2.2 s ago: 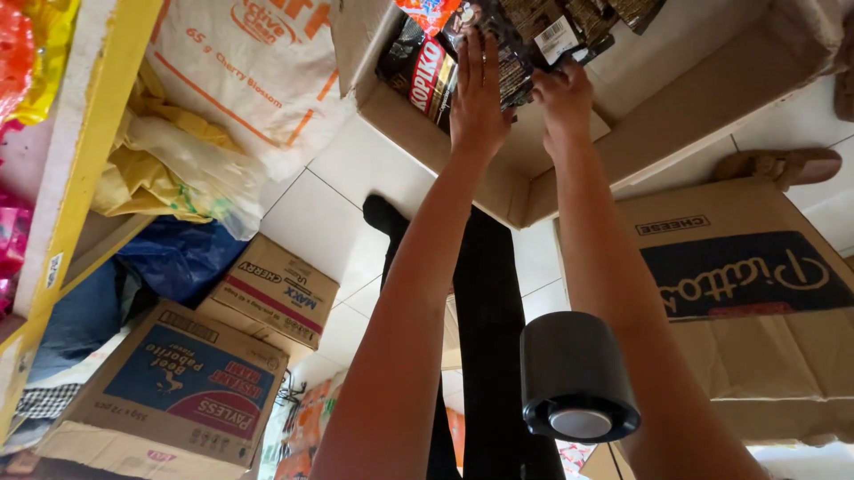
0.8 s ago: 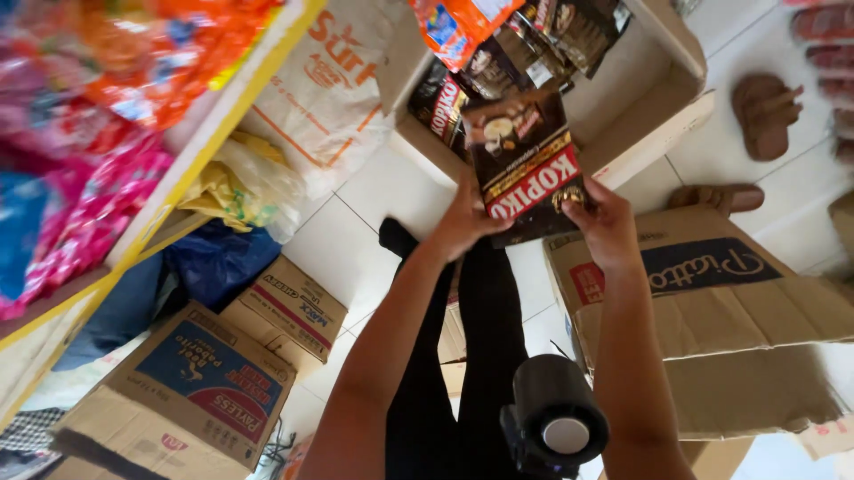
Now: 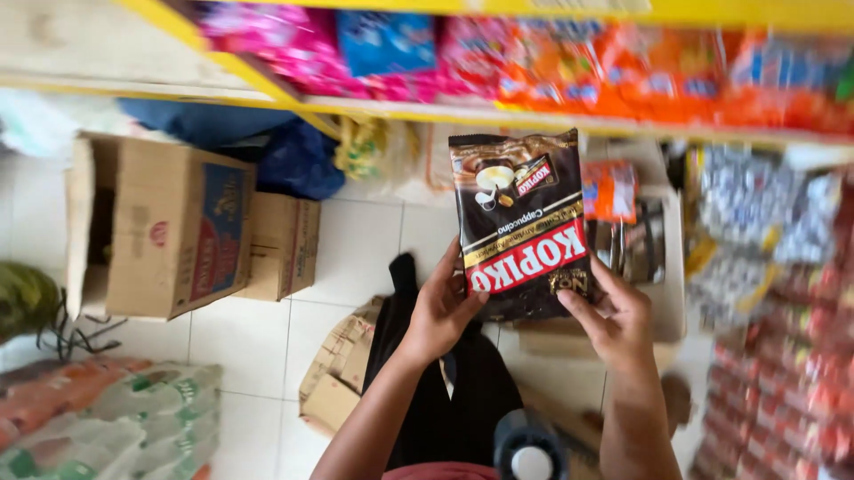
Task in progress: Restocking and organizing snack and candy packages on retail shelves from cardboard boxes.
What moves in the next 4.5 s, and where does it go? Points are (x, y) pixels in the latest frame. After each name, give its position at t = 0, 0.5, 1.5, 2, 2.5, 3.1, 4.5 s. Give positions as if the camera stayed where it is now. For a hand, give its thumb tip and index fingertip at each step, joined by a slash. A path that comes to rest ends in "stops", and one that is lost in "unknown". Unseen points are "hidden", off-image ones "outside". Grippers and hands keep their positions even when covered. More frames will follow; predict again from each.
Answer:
dark brown Kopiko candy bag: (520, 224) (289, 127) outside outside outside stops
left hand: (484, 293)/(459, 236) (283, 219)/(237, 160) outside outside (179, 5)/outside (484, 210)/(478, 179) (555, 273)/(569, 244)
right hand: (565, 295)/(585, 250) (396, 205)/(405, 131) outside outside outside (532, 224)/(548, 202) (590, 260)/(591, 262)

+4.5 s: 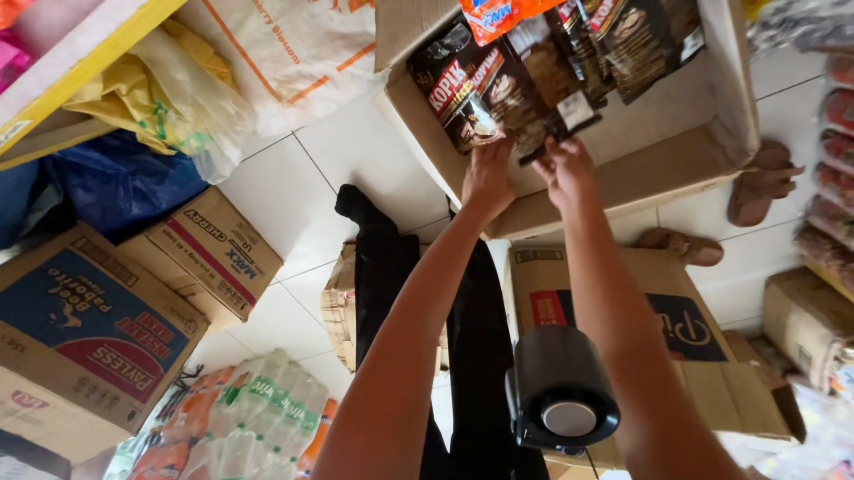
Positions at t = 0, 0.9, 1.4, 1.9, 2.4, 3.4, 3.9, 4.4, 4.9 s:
dark brown Kopiko candy bag: (536, 91) (445, 295) outside outside outside hidden outside stops
left hand: (504, 183)/(510, 135) (440, 277)/(443, 255) (302, 449)/(243, 377) outside outside outside outside outside (414, 213)/(412, 192)
right hand: (549, 140)/(553, 139) (503, 303)/(509, 263) outside/(306, 385) outside outside outside outside (125, 377)/(92, 368) (486, 216)/(495, 204)

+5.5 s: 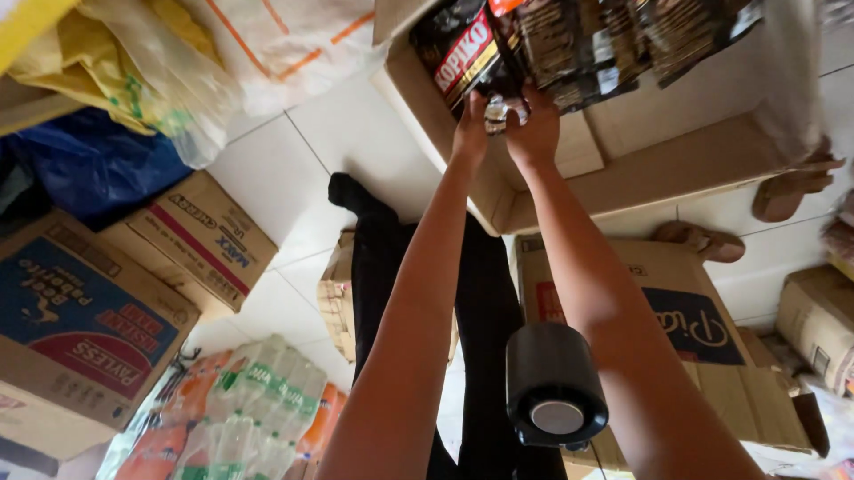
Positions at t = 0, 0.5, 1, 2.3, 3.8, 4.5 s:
dark brown Kopiko candy bag: (468, 64) (499, 108) (534, 131) outside outside outside
left hand: (475, 96)/(476, 91) (485, 136)/(462, 79) (510, 166)/(500, 157) outside outside outside
right hand: (513, 108)/(520, 84) (529, 129)/(536, 115) (585, 143)/(641, 104) outside outside outside

